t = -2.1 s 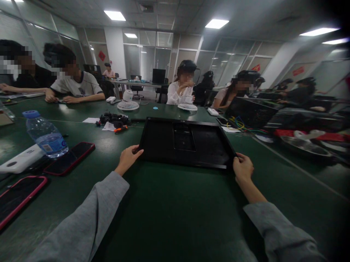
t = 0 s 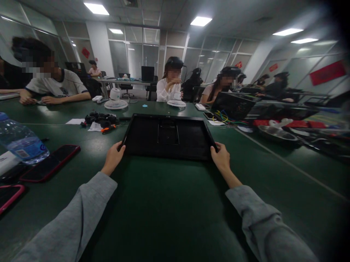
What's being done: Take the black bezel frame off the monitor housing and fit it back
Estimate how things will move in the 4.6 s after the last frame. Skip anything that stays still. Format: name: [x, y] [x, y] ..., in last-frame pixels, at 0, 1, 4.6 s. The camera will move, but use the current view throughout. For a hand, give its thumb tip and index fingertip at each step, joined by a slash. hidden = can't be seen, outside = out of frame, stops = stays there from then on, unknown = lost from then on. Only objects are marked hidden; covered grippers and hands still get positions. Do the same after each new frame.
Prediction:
black monitor rear housing: [168, 136] [169, 137] [273, 154]
right hand: [213, 147]/[215, 143] [212, 147]/[214, 142] [217, 146]/[223, 139]

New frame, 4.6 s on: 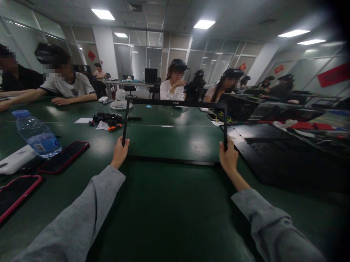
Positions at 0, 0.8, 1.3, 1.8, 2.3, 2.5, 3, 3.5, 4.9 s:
black monitor bezel frame: [175, 133] [170, 142] stops
left hand: [128, 139]/[125, 136] [129, 145]/[129, 137] [129, 146]/[132, 140] [129, 146]/[133, 141] [130, 147]/[132, 140] [130, 146]/[132, 140] [128, 147]/[134, 141] [128, 147]/[134, 142] [146, 159]/[143, 151]
right hand: [220, 144]/[226, 138] [213, 151]/[213, 144] [213, 151]/[212, 144] [213, 152]/[212, 144] [213, 152]/[212, 144] [213, 152]/[213, 143] [213, 152]/[212, 144] [213, 152]/[212, 144] [257, 154]/[262, 145]

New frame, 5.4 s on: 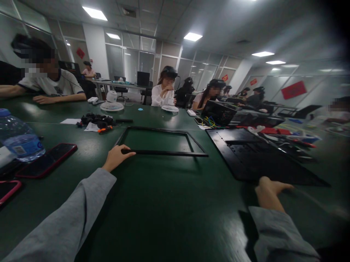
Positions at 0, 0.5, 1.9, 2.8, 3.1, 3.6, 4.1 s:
black monitor bezel frame: [159, 140] [162, 123] [162, 137] stops
black monitor rear housing: [245, 153] [242, 155] [162, 138] stops
left hand: [134, 153]/[129, 151] [129, 145]/[125, 145] [137, 156]/[133, 152] [122, 147]/[119, 143] [122, 147]/[121, 144] [120, 145]/[119, 143] [120, 146]/[118, 143]

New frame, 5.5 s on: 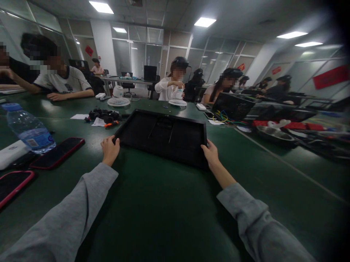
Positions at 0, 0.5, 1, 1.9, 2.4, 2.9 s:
black monitor bezel frame: [163, 135] [204, 138] [261, 143] [259, 120] [175, 125] [164, 137]
black monitor rear housing: [163, 136] [203, 140] [260, 146] [265, 148] stops

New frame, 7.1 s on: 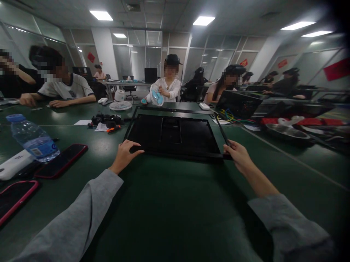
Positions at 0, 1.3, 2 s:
left hand: [142, 151]/[139, 146] [130, 143]/[128, 137] [126, 148]/[125, 143]
right hand: [223, 143]/[224, 140] [216, 149]/[216, 143] [220, 150]/[219, 144]

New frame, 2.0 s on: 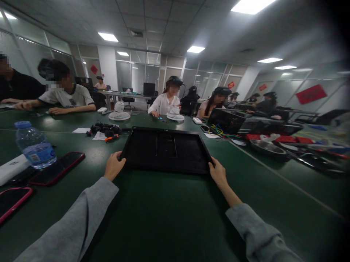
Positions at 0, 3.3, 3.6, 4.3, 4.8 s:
black monitor bezel frame: [167, 148] hidden [238, 137] [173, 144] [167, 153]
black monitor rear housing: [167, 149] hidden [263, 164] stops

